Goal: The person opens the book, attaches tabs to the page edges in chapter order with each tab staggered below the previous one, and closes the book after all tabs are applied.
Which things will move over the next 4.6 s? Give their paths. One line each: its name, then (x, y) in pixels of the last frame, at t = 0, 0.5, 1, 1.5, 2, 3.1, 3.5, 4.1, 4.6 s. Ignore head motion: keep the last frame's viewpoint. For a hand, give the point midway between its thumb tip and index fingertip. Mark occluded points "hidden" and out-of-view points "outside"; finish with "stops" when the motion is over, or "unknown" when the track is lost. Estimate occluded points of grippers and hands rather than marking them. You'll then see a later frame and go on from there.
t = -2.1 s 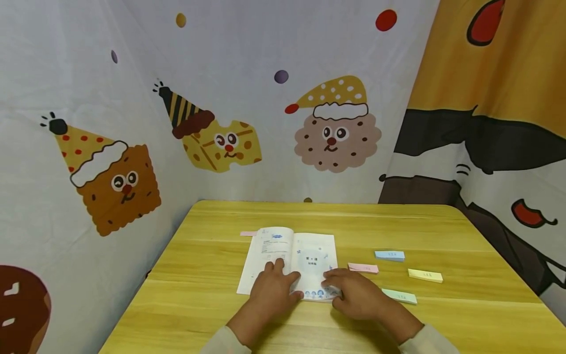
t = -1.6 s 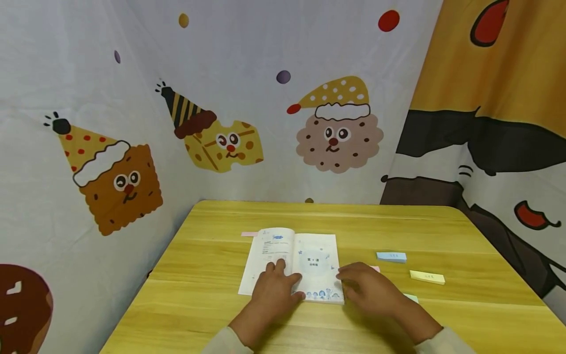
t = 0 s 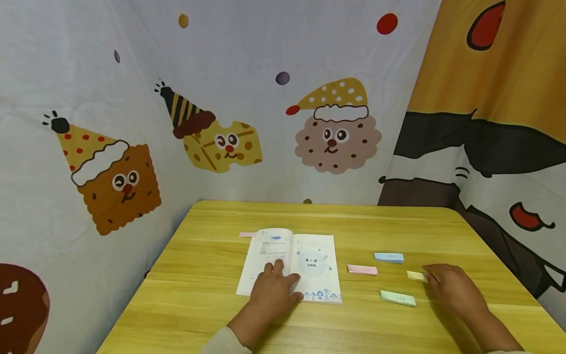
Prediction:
yellow sticky tab: hidden hidden hidden hidden (416, 274) (392, 254) (375, 249) (354, 246) (344, 245)
right hand: (427, 274) (422, 277) (420, 277) (420, 277) (421, 278) (396, 258) (378, 251) (358, 249) (347, 247)

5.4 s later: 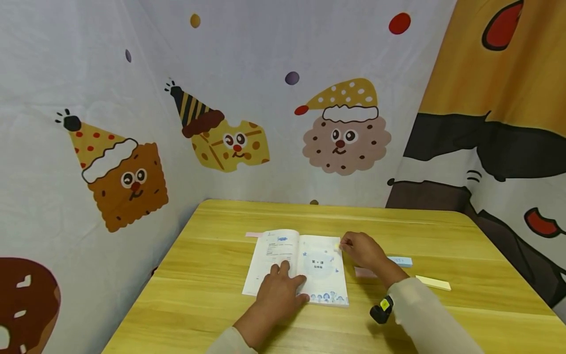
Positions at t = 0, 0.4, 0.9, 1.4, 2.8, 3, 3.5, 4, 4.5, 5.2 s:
yellow sticky tab: (340, 247) (337, 246) (337, 247) (337, 246) hidden hidden (262, 230) stops
left hand: (309, 290) (308, 290) (308, 291) (308, 292) (309, 291) (309, 291) (310, 293) (309, 291) (302, 271) (291, 267)

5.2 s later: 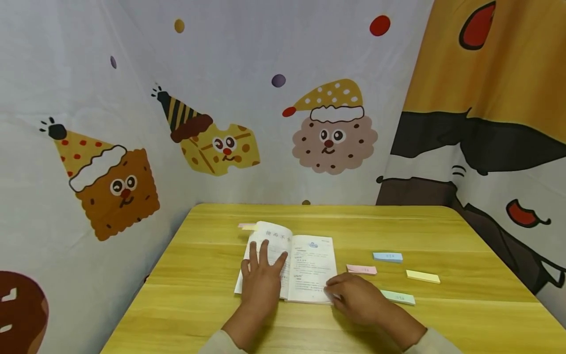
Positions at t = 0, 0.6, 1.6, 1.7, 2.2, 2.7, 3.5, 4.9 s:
left hand: (283, 267) (301, 288) (288, 279) (292, 283) (293, 273) (283, 265) (297, 286) (292, 275)
right hand: (330, 298) (332, 283) (331, 296) (332, 295) (324, 296) (328, 295) (327, 290) (322, 295)

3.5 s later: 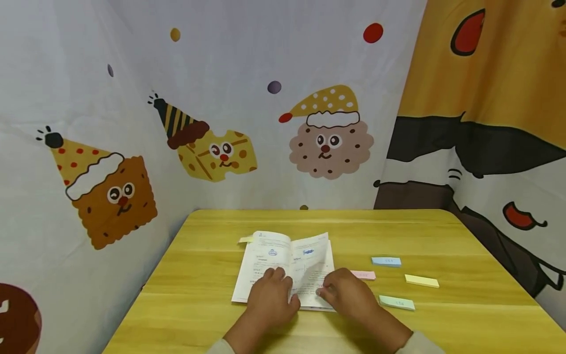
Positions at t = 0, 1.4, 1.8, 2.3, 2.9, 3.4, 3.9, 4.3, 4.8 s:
left hand: (295, 291) (290, 281) (277, 264) (294, 287) (277, 265) (291, 287) (296, 289) (274, 264) (294, 291)

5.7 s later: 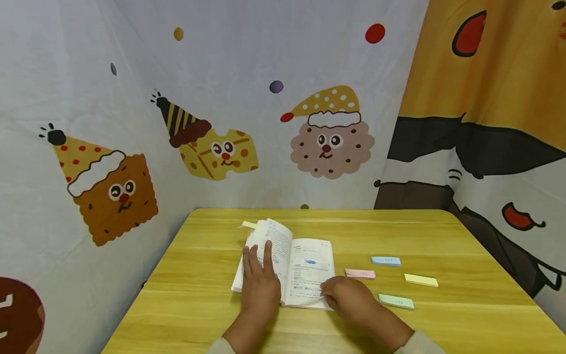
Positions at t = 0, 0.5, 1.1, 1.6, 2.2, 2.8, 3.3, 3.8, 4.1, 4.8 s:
left hand: (276, 260) (300, 292) (279, 261) (293, 288) (283, 264) (296, 290) (278, 261) (295, 291) (292, 283) (275, 261)
right hand: (327, 298) (328, 294) (321, 305) (328, 299) (320, 306) (330, 293) (321, 307) (325, 299) (324, 286) (325, 301)

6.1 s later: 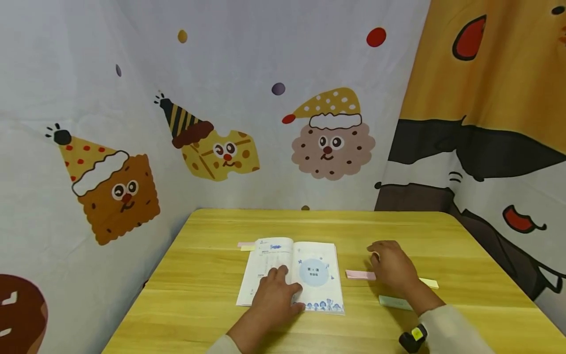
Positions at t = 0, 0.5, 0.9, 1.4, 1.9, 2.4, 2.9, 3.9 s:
blue sticky tab: hidden (376, 261) (375, 261) (376, 261) (376, 260) (374, 256) (358, 253) (336, 256)
right hand: (371, 256) (379, 255) (379, 260) (381, 261) (381, 261) (378, 256) (361, 254) (338, 256)

